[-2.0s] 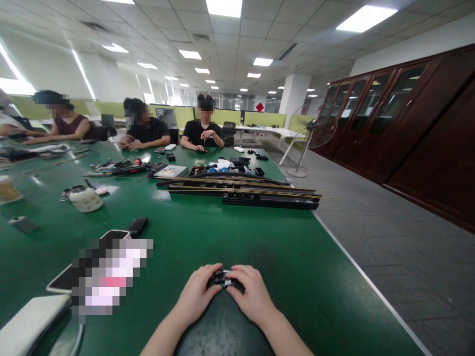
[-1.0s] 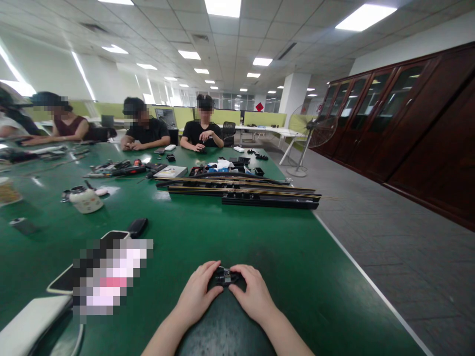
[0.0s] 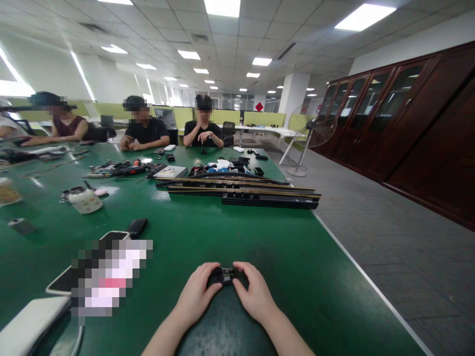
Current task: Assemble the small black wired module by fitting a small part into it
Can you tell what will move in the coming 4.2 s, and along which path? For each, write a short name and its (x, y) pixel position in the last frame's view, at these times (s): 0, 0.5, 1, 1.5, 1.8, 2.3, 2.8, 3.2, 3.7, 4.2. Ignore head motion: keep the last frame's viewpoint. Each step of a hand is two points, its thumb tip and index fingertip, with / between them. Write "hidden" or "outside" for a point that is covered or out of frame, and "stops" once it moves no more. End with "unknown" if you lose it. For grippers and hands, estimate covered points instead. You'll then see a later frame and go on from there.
small gray metal part: (227, 277) (227, 279) (229, 281) (228, 281) (231, 277) (237, 272) (242, 264) (246, 261) (249, 261) (251, 260)
right hand: (238, 281)/(232, 267) (241, 277)/(232, 272) (231, 290)/(228, 280) (230, 289)/(228, 281) (232, 285)/(230, 276) (238, 276)/(237, 269) (243, 269)/(243, 259) (247, 264)/(246, 257) (252, 262)/(251, 256) (254, 260)/(253, 255)

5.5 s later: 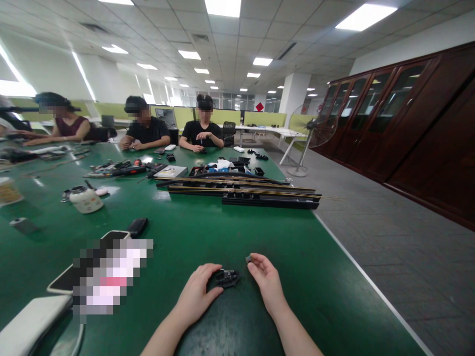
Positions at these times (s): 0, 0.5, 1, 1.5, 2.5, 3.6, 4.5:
small gray metal part: (248, 259) (235, 274) (227, 281) (228, 281) (228, 279) (226, 281) (228, 273)
left hand: (218, 288)/(222, 269) (219, 289)/(223, 269) (221, 287)/(222, 268) (220, 288)/(223, 268) (218, 284)/(220, 263) (219, 285)/(220, 263) (216, 254)/(235, 260)
right hand: (249, 263)/(250, 257) (237, 278)/(235, 270) (228, 290)/(224, 282) (228, 288)/(225, 282) (239, 272)/(233, 267) (230, 291)/(231, 271) (234, 284)/(228, 267)

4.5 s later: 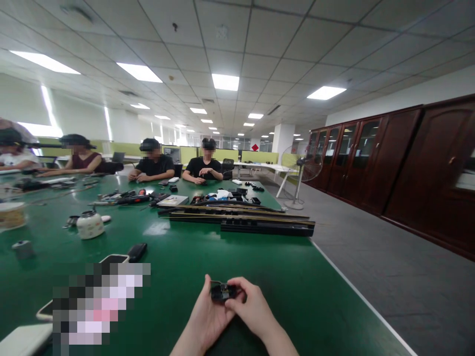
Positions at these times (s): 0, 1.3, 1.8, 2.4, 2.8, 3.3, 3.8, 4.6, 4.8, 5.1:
small gray metal part: (226, 294) (225, 294) (231, 285) (247, 274) (250, 276) (250, 275) (246, 275) (226, 292) (223, 293) (220, 297)
left hand: (214, 275)/(232, 282) (216, 276)/(224, 277) (214, 276)/(223, 281) (214, 277)/(223, 279) (214, 277)/(223, 280) (215, 277)/(224, 280) (215, 276)/(224, 282) (214, 278)/(221, 283) stops
right hand: (232, 305)/(227, 286) (229, 303)/(223, 294) (232, 290)/(232, 284) (251, 275)/(249, 273) (253, 275)/(250, 275) (252, 275)/(251, 275) (248, 275)/(247, 274) (229, 296)/(225, 287) (227, 299)/(223, 289) (225, 305)/(218, 296)

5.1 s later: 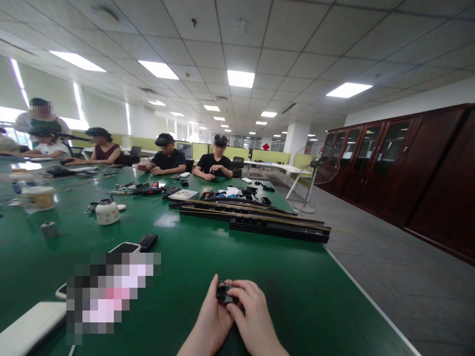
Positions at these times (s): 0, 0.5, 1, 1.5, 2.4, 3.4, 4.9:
right hand: (234, 307)/(227, 297) (235, 308)/(228, 298) (238, 306)/(233, 284) (239, 302)/(236, 283) (239, 304)/(233, 285) (240, 303)/(234, 284) (237, 307)/(231, 292)

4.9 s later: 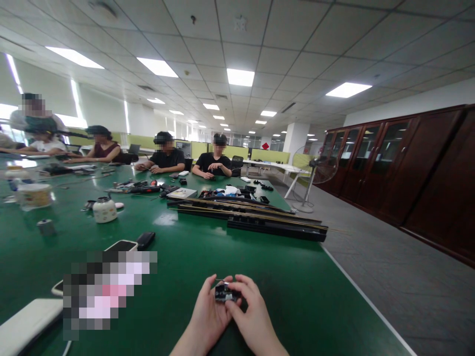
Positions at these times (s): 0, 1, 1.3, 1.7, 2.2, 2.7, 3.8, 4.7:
small gray metal part: (229, 295) (229, 295) (230, 293) (241, 280) (249, 274) (253, 274) (256, 276) (228, 295)
right hand: (233, 304)/(227, 289) (235, 306)/(227, 294) (235, 302)/(228, 292) (241, 284)/(241, 276) (252, 276)/(252, 271) (256, 275)/(256, 271) (261, 275)/(258, 273) (231, 303)/(224, 292)

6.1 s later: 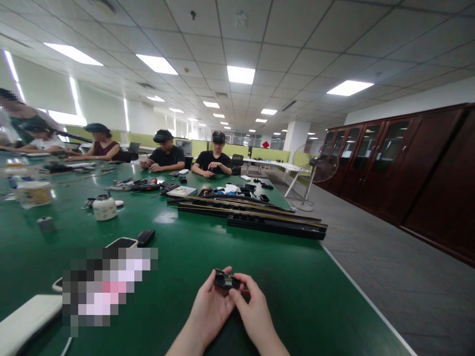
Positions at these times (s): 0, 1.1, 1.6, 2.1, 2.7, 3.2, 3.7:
small gray metal part: (229, 282) (228, 284) (227, 285) (226, 286) (228, 289) stops
right hand: (234, 291)/(233, 277) (233, 293)/(232, 278) (233, 294)/(231, 279) (232, 297)/(229, 280) (232, 299)/(228, 287) (232, 300)/(227, 290) (233, 301)/(227, 290)

